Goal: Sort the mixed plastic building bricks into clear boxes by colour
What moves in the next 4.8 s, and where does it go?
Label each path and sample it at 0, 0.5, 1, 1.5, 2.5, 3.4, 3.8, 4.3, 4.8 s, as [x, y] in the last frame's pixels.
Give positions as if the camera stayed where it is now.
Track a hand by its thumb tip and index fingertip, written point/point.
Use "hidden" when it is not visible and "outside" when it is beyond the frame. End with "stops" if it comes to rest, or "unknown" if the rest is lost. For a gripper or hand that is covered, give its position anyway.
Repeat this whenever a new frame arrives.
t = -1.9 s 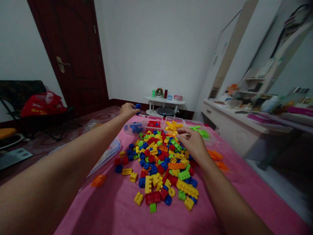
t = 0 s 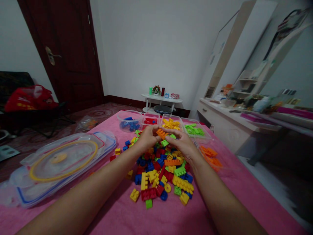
small green brick: [173, 136] [176, 133] [194, 124] hidden hidden hidden hidden hidden hidden
orange brick: [161, 134] [158, 147] hidden hidden hidden hidden hidden hidden hidden
long yellow brick: [183, 185] [183, 185] [183, 185] [184, 187] [150, 142] [143, 146] [157, 127] [164, 134] [171, 121]
left hand: [167, 137]/[167, 131] [156, 137]/[162, 132] [171, 147]/[175, 143] [187, 195]/[191, 185] [146, 135]/[151, 134] [137, 146]/[147, 143] [156, 131]/[155, 136] [163, 137]/[161, 141] [155, 131]/[156, 134]
right hand: [166, 138]/[165, 132] [175, 133]/[176, 129] unknown

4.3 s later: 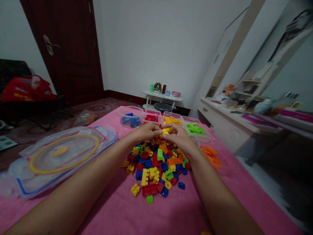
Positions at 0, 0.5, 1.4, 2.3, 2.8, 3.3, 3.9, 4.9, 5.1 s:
long yellow brick: [167, 131] [173, 118] hidden hidden hidden hidden hidden hidden hidden
long orange brick: [175, 161] [175, 161] [175, 161] [175, 161] [180, 163] [171, 133] [213, 132] hidden hidden
small orange brick: hidden hidden hidden [172, 139] [178, 135] hidden hidden hidden hidden
left hand: [166, 134]/[162, 138] [157, 127]/[158, 131] [166, 151]/[169, 146] [169, 140]/[169, 139] [172, 166]/[172, 160] [172, 136]/[165, 135] [164, 127]/[161, 127] [161, 142]/[161, 138] [162, 143]/[163, 139]
right hand: [163, 135]/[163, 128] [171, 121]/[172, 116] [188, 167]/[180, 164] [175, 141]/[177, 141] [179, 138]/[180, 131] [172, 135]/[171, 130] [209, 134]/[209, 130] [168, 145]/[164, 139] [170, 146]/[167, 143]

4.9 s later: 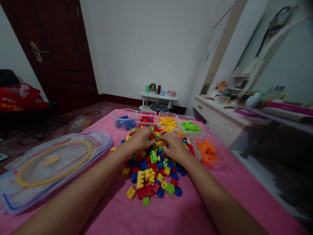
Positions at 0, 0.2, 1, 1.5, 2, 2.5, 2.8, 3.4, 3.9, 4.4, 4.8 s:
small yellow brick: hidden hidden [164, 138] [166, 135] [163, 137] [170, 117] hidden hidden hidden hidden hidden
left hand: [156, 143]/[156, 139] [157, 144]/[158, 139] [155, 141]/[159, 140] [158, 134]/[161, 128] [159, 135]/[160, 123] [155, 131]/[157, 126] [153, 134]/[158, 131] [152, 139]/[156, 138] [154, 139]/[157, 139] [154, 135]/[156, 133] [159, 171]/[168, 162]
right hand: [163, 145]/[159, 139] [165, 146]/[162, 143] [166, 140]/[163, 135] [168, 137]/[165, 132] [160, 139]/[157, 133] [169, 118]/[171, 115] [167, 129]/[166, 129] [168, 132]/[165, 128] [164, 140]/[164, 136] [166, 135]/[165, 134] [168, 146]/[164, 145]

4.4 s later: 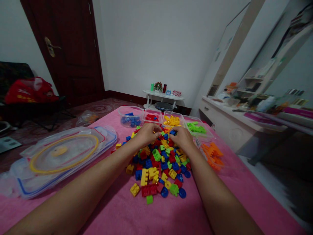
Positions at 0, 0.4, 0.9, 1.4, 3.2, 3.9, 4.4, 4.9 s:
small blue brick: [173, 133] [174, 139] [175, 136] [168, 139] hidden hidden hidden hidden
left hand: [160, 134]/[162, 133] [164, 170]/[173, 162] [163, 149]/[165, 147] [160, 124]/[157, 131] [139, 105]/[135, 101] [156, 121]/[158, 122] [159, 115]/[161, 115] unknown
right hand: [171, 134]/[171, 134] [174, 146]/[170, 145] [172, 141]/[172, 140] [166, 143]/[165, 141] [180, 117]/[180, 110] [183, 117]/[180, 116] stops

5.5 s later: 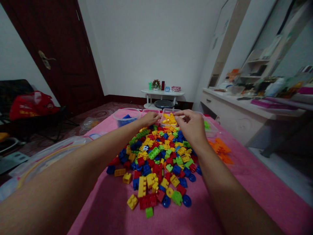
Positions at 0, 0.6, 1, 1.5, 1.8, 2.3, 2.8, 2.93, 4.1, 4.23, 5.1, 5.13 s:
left hand: [162, 116]/[158, 122] [160, 113]/[157, 120] [159, 117]/[154, 123] [158, 115]/[152, 120] [158, 115]/[152, 120] [154, 111]/[153, 115] [155, 112]/[156, 119] [159, 122]/[159, 125] [151, 129]/[152, 127] [152, 130]/[153, 127] unknown
right hand: [177, 117]/[172, 115] [177, 117]/[172, 115] [175, 118]/[171, 117] [174, 119]/[169, 118] [172, 120]/[167, 120] [170, 122]/[166, 121] [171, 121]/[166, 120] [170, 122]/[166, 121] [158, 147]/[154, 143] [160, 143]/[157, 141] [163, 124]/[159, 122] [163, 124]/[159, 122]

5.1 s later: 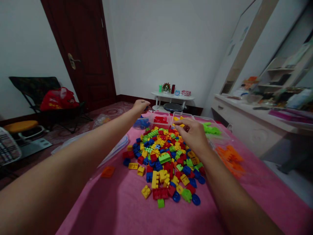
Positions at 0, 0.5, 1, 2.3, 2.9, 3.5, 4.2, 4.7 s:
long green brick: [164, 157] [164, 157] [171, 142] hidden hidden hidden hidden hidden
blue brick: hidden hidden hidden hidden [190, 137] [174, 139] [166, 135] [169, 140]
rounded blue brick: hidden hidden hidden hidden hidden hidden [183, 149] [175, 133]
left hand: [148, 104]/[149, 105] [156, 122]/[155, 122] [155, 133]/[153, 132] [172, 133]/[174, 133] [174, 140]/[178, 140] [175, 135]/[177, 133] [170, 128]/[172, 131] [172, 125]/[177, 133]
right hand: [177, 126]/[174, 124] [166, 165]/[160, 150] [171, 146]/[169, 142] unknown

